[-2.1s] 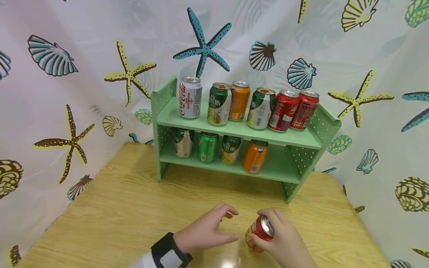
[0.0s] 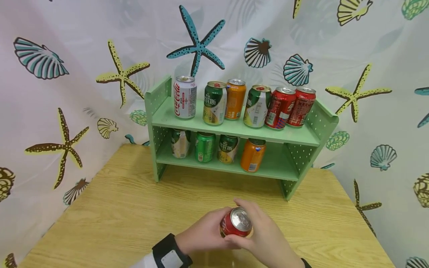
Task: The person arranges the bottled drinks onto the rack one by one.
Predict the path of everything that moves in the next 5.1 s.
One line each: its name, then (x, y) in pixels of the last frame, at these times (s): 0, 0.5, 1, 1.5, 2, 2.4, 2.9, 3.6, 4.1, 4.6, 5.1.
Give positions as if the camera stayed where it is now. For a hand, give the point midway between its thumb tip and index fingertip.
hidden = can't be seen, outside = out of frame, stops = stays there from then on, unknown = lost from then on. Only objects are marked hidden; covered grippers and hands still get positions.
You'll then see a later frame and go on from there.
red Coca-Cola can: (235, 225) (239, 215) (249, 204) (268, 190) (276, 175) (281, 170) (283, 165) (281, 162) (281, 160) stops
left hand: (243, 224) (247, 215) (257, 204) (273, 190) (282, 176) (285, 170) (286, 165) (285, 162) (281, 160) (281, 156) (279, 155)
right hand: (229, 214) (247, 213) (260, 217) (267, 223) stops

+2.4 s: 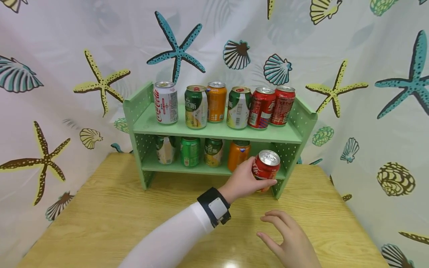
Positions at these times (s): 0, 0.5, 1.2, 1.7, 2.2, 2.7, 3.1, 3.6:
red Coca-Cola can: (265, 170) (267, 165) (266, 162) (266, 159) stops
left hand: (270, 169) (271, 164) (271, 161) (267, 159) (267, 155) (265, 154) (264, 159) (259, 177)

